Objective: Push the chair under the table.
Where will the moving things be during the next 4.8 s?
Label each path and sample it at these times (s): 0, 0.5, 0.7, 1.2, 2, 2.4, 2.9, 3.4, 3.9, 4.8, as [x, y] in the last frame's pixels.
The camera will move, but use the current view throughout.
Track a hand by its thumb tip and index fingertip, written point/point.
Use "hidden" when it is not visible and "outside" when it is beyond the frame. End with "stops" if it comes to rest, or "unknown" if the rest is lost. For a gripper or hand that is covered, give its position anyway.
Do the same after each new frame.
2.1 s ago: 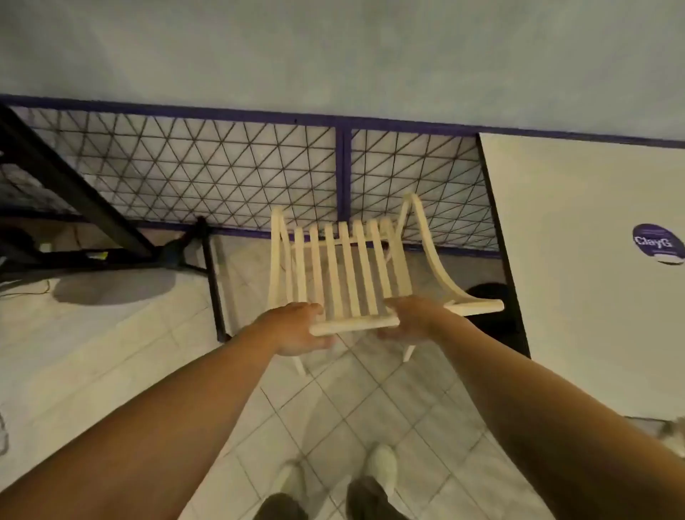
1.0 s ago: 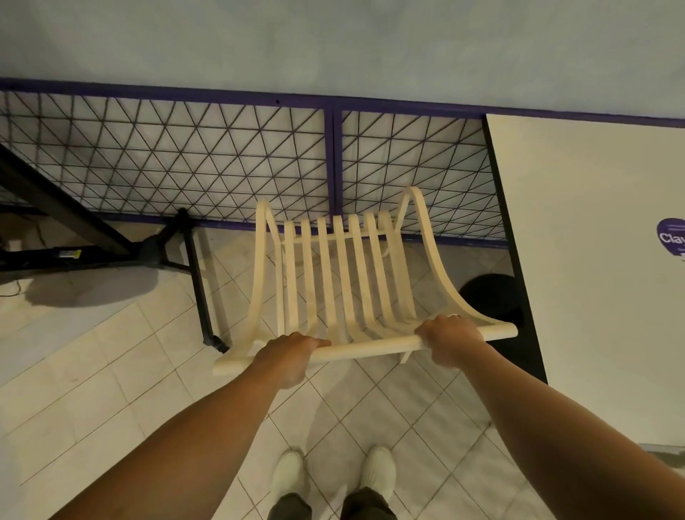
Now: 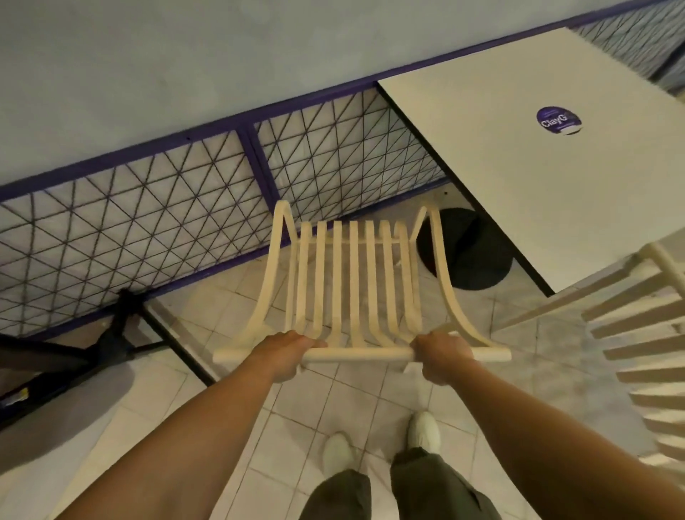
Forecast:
cream slatted armchair: [355, 300] [369, 300] [368, 300] [344, 297] [335, 283] [345, 289] [336, 279] [337, 261] [336, 235] [338, 235]
left hand: [290, 360]/[329, 341] [304, 365]/[329, 339] [297, 359]/[329, 339] [278, 351]/[324, 336] [260, 308]/[299, 307] [262, 317]/[298, 307] [255, 305]/[301, 307] [257, 267]/[294, 277] [262, 219]/[294, 238] [254, 224]/[288, 239]
right hand: [423, 362]/[416, 352] [427, 373]/[404, 348] [433, 371]/[397, 339] [417, 376]/[387, 347] [375, 374]/[357, 337] [374, 385]/[361, 343] [380, 383]/[367, 345] [350, 361]/[349, 329] [323, 326]/[328, 305] [313, 322]/[320, 302]

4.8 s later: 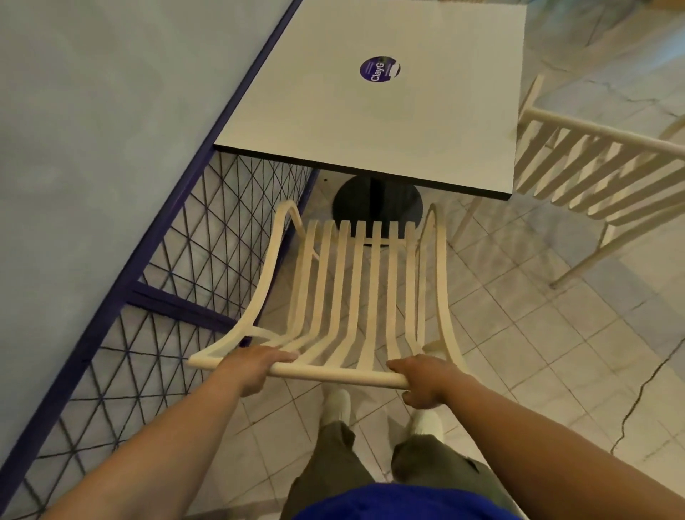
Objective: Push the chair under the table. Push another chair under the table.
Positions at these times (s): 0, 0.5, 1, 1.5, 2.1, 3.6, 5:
cream slatted armchair: [351, 309] [346, 301] [340, 290] [337, 284] [328, 290] [322, 263] [322, 263]
left hand: [260, 374]/[303, 352] [242, 343]/[288, 330] [228, 318]/[274, 308] [228, 304]/[271, 294] [212, 317]/[258, 307] [393, 352]/[386, 317] [605, 310]/[577, 286]
right hand: [405, 396]/[386, 373] [387, 377]/[366, 351] [368, 359]/[351, 337] [362, 345]/[345, 326] [345, 357]/[331, 335] [437, 361]/[451, 335] [630, 320]/[633, 314]

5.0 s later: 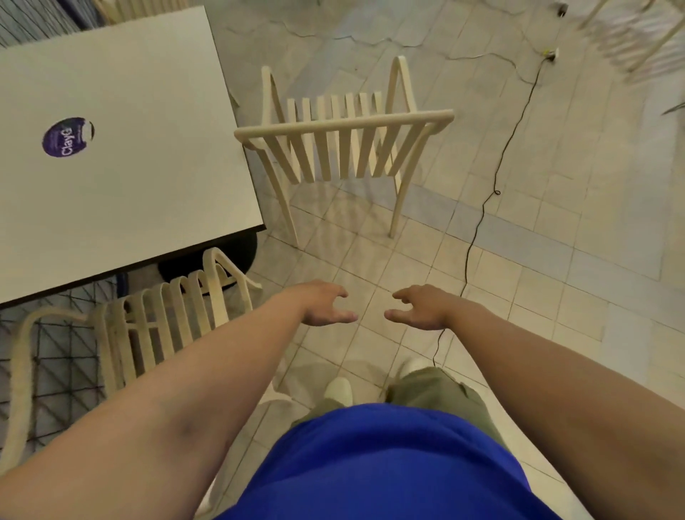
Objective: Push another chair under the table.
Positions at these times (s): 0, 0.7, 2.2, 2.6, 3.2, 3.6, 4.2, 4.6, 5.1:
cream slatted armchair: [340, 150] [340, 150] [340, 126] [349, 116] [348, 121] [347, 122] [349, 106] stops
left hand: [359, 316]/[344, 292] [399, 198]/[376, 192] [290, 137]/[321, 129] [324, 138]/[349, 123] [363, 149]/[370, 126] [363, 155]/[368, 130] [374, 144]/[376, 117] [398, 137]/[390, 107] [412, 122]/[390, 108]
right hand: [383, 311]/[394, 290] [417, 193]/[415, 184] [402, 135]/[386, 135] [426, 109]/[409, 114] [434, 89]/[413, 99] [434, 88]/[404, 94] [426, 70]/[398, 81] [418, 55]/[396, 72] [413, 52]/[389, 70]

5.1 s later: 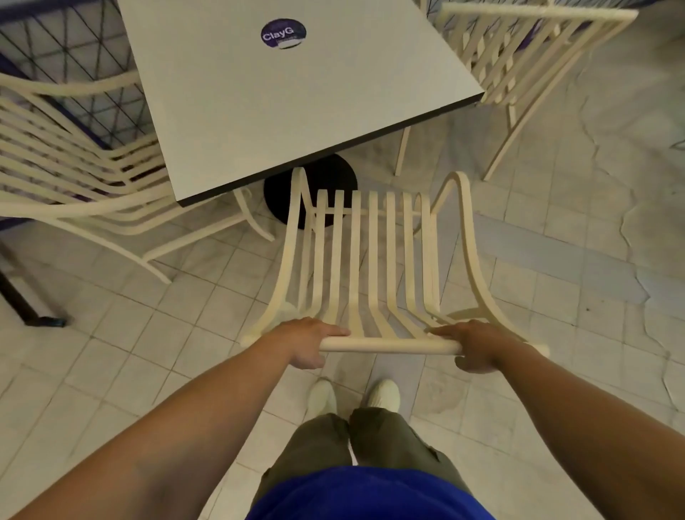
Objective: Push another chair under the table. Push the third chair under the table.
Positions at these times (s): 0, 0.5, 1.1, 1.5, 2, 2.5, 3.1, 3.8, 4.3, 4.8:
cream slatted armchair: [375, 281] [377, 280] [377, 272] [373, 270] [372, 271] [365, 265] [361, 258] [340, 253] stops
left hand: [317, 358]/[349, 328] [315, 350]/[360, 325] [378, 354]/[407, 314] [380, 349]/[408, 310] [377, 348]/[404, 308] [371, 340]/[395, 300] [421, 337]/[407, 296] [591, 371]/[561, 339] [669, 374]/[636, 347] [636, 273]/[608, 257]
right hand: [460, 359]/[430, 325] [472, 349]/[436, 321] [513, 308]/[487, 298] [516, 294]/[485, 286] [516, 288]/[476, 277] [506, 281]/[471, 277] [494, 293]/[478, 272] [638, 373]/[620, 344] outside [678, 275]/[661, 258]

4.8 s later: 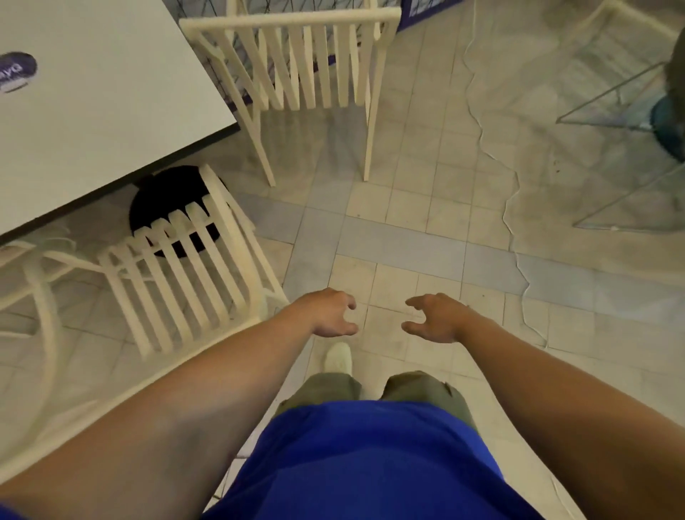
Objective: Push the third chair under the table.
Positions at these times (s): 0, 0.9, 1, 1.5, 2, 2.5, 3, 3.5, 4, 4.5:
cream slatted armchair: [300, 66] [300, 66] [300, 66] [300, 66] [302, 49] [305, 55] [313, 54] [319, 58] stops
left hand: [357, 327]/[352, 304] [367, 144]/[353, 138] [353, 124]/[340, 121] [274, 21]/[269, 12] [253, 34]/[273, 26] [248, 41]/[275, 33] [283, 39]/[304, 27] [323, 51]/[331, 30] [331, 50]/[335, 36] [327, 58]/[331, 39]
right hand: [402, 323]/[408, 297] [411, 126]/[404, 116] [397, 110]/[391, 101] [324, 15]/[326, 11] [338, 31]/[328, 24] [349, 38]/[339, 42] [376, 20]/[363, 24] [397, 2]/[381, 8] outside/[384, 0] [403, 6]/[389, 13]

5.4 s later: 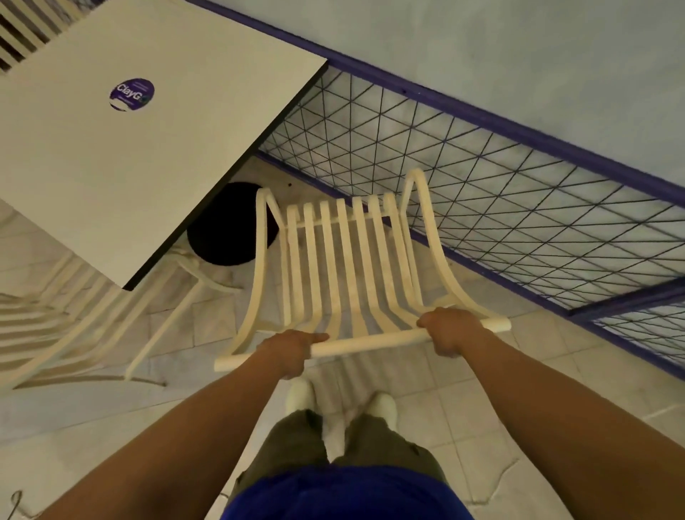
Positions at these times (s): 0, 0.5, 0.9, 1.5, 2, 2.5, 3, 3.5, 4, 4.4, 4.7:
cream slatted armchair: [348, 284] [333, 286] [339, 283] [382, 269] [371, 266] [352, 269] [364, 250] [385, 204] [374, 193] [368, 186] [370, 185]
left hand: [297, 361]/[327, 330] [311, 365]/[330, 333] [298, 370]/[328, 334] [332, 365]/[354, 329] [363, 368]/[371, 326] [376, 360]/[375, 316] [385, 340]/[381, 297] [408, 288]/[400, 253] [396, 273]/[391, 240] [386, 271]/[382, 235] [395, 263]/[383, 236]
right hand: [439, 346]/[423, 331] [431, 347]/[420, 331] [436, 349]/[418, 333] [468, 326]/[451, 318] [473, 285]/[457, 282] [475, 274]/[440, 268] [468, 244]/[441, 247] [471, 180]/[448, 191] [459, 171]/[432, 180] [453, 164]/[428, 175] [455, 167]/[431, 175]

